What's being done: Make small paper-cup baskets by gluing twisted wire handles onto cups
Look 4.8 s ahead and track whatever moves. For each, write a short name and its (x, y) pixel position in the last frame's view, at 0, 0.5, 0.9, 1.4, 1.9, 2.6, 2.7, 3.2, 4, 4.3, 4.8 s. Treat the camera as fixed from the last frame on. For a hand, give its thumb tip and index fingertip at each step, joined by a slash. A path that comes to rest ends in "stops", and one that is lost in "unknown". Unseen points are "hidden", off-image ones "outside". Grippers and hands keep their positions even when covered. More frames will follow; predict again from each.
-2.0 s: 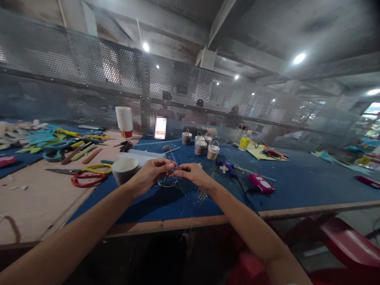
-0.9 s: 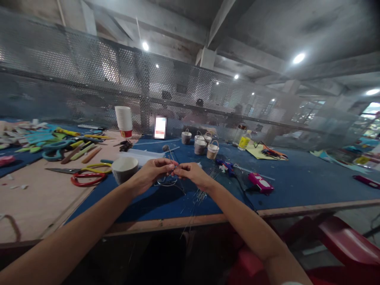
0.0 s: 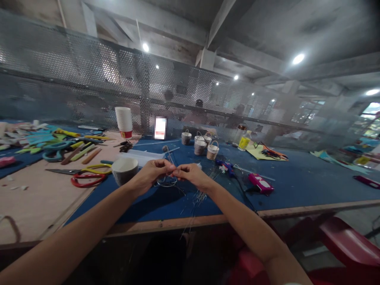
left hand: (176, 167)/(173, 172) (176, 168)/(172, 171) (177, 168)/(173, 170) (176, 168)/(175, 171) (177, 169)/(173, 173) (176, 169)/(173, 174) (176, 170)/(173, 174) (175, 166)/(174, 169) (175, 165)/(178, 163) (177, 168)/(179, 173) (173, 165)/(176, 166)
right hand: (173, 173)/(172, 177) (172, 174)/(171, 178) (172, 174)/(172, 178) (172, 175)/(171, 178) (172, 175)/(171, 180) (176, 175)/(174, 182) (175, 177)/(173, 182) (175, 173)/(174, 178) (179, 167)/(176, 171) (179, 165)/(176, 167) (174, 176)/(173, 181)

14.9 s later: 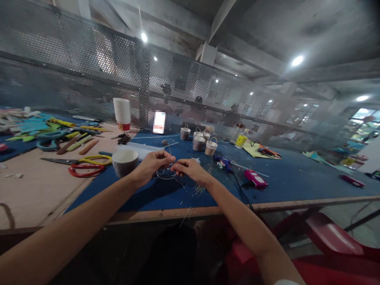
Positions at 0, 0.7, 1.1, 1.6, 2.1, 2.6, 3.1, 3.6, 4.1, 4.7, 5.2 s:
left hand: (176, 158)/(172, 162) (177, 158)/(174, 162) (178, 160)/(172, 164) (176, 160)/(176, 163) (177, 160)/(172, 163) (179, 162)/(172, 166) (178, 163)/(173, 167) (178, 161)/(176, 165) (179, 161)/(174, 164) (178, 168)/(180, 168) (179, 168)/(177, 168)
right hand: (173, 166)/(171, 171) (174, 167)/(171, 173) (173, 168)/(170, 174) (175, 170)/(173, 177) (173, 169)/(172, 175) (173, 170)/(169, 174) (172, 171)/(169, 174) (174, 170)/(170, 174) (173, 170)/(170, 174) (181, 159)/(175, 162) (179, 158)/(177, 161)

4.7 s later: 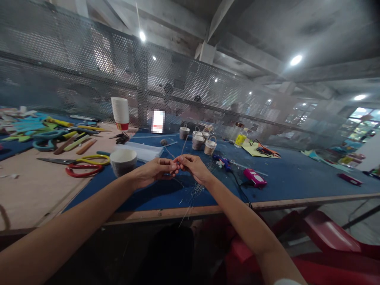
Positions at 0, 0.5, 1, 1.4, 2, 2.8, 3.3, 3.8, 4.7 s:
left hand: (177, 167)/(179, 167) (178, 167)/(176, 167) (178, 163)/(177, 163) (175, 161)/(178, 160) (176, 159)/(176, 159) (176, 160)/(172, 164) (176, 162)/(172, 164) stops
right hand: (179, 158)/(174, 161) (178, 157)/(176, 160) (179, 157)/(179, 160) (175, 167)/(178, 172) (174, 165)/(175, 170) (172, 168)/(174, 171) (173, 169)/(173, 173) (173, 169)/(174, 173) (172, 169)/(171, 172)

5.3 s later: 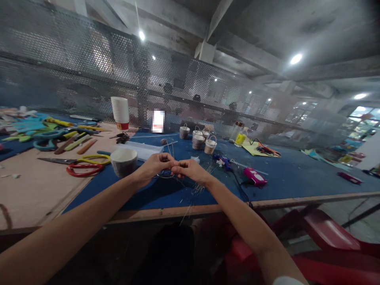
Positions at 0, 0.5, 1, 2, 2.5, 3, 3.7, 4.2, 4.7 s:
left hand: (179, 163)/(175, 165) (180, 163)/(174, 166) (179, 164)/(176, 167) (179, 163)/(172, 164) (177, 160)/(171, 161) (177, 158)/(172, 161) (175, 156)/(171, 158) (177, 159)/(173, 162) (178, 160)/(173, 162)

